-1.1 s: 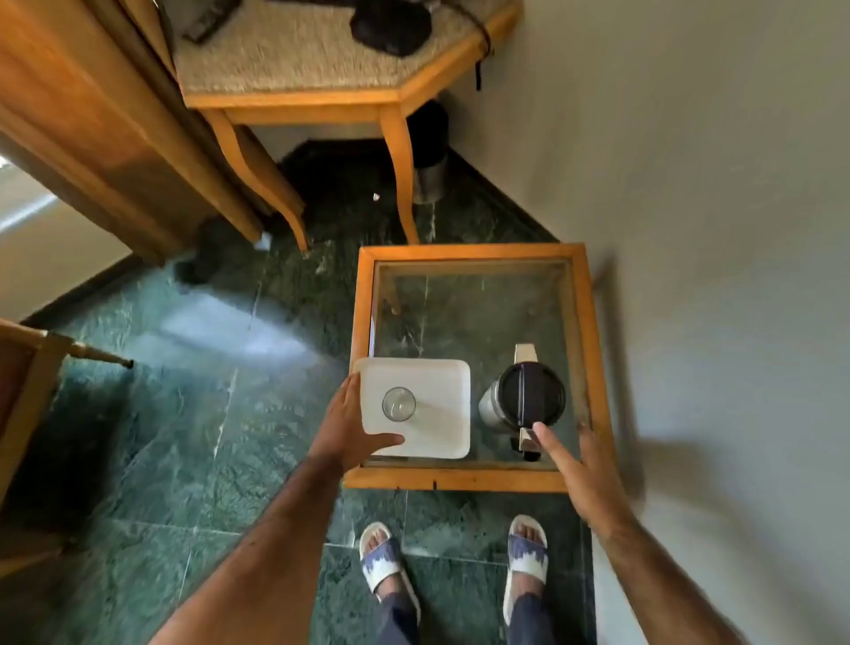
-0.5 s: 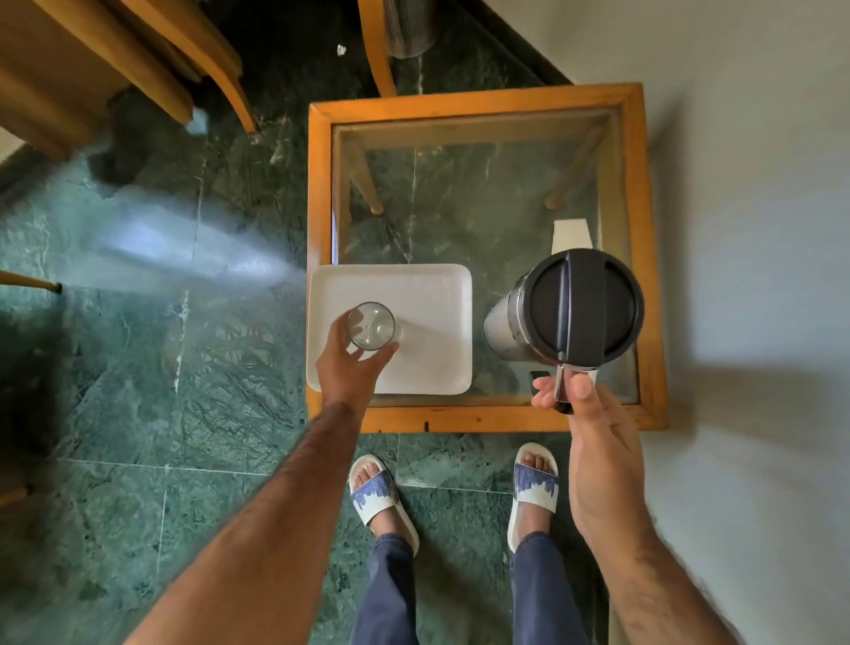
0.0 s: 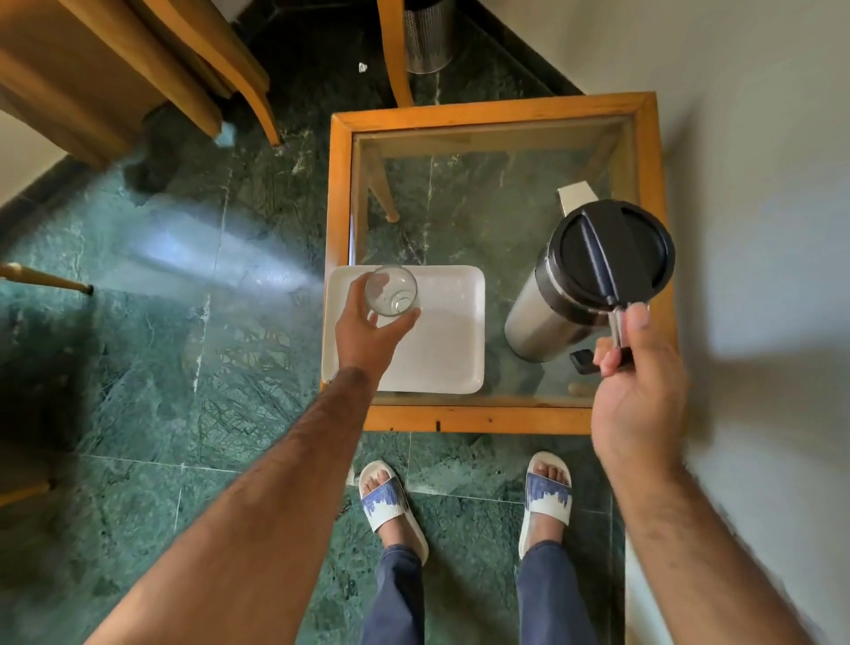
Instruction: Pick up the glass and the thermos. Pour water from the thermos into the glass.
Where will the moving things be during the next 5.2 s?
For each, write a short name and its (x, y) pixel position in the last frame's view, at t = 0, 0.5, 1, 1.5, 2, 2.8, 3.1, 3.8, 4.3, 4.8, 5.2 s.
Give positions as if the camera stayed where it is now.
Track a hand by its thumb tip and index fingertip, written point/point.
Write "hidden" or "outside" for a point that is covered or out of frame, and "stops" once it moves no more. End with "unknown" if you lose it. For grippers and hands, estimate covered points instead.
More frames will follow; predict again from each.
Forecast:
clear drinking glass: (390, 293) (377, 177) hidden hidden hidden hidden hidden hidden hidden hidden hidden
steel thermos with black lid: (584, 279) (755, 123) hidden hidden hidden hidden hidden hidden hidden hidden hidden
left hand: (417, 315)/(386, 284) (414, 217)/(370, 140) unknown
right hand: (637, 299)/(608, 350) outside unknown

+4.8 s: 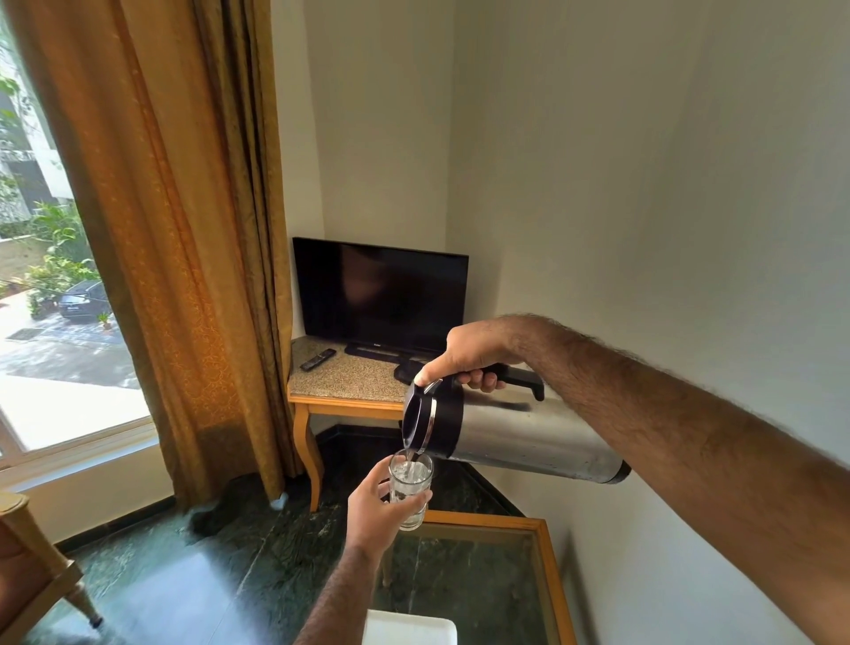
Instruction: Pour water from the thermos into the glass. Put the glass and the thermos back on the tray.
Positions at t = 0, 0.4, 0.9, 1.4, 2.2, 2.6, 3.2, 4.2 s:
clear drinking glass: (409, 488) (411, 489) (408, 488) (408, 489) (406, 499) (406, 539) (395, 620) outside
steel thermos with black lid: (511, 430) (511, 428) (507, 431) (509, 442) (489, 487) (502, 515) (510, 589) (498, 618)
left hand: (431, 495)/(406, 459) (433, 497)/(406, 462) (430, 497)/(404, 460) (430, 496)/(404, 460) (426, 511)/(396, 479) (426, 553)/(402, 521) (408, 643)/(395, 608) outside/(391, 639)
right hand: (417, 379)/(465, 379) (416, 380)/(463, 377) (412, 380)/(462, 379) (418, 382)/(467, 384) (513, 429)/(521, 453) (530, 494)/(527, 512) (541, 629)/(530, 629) outside

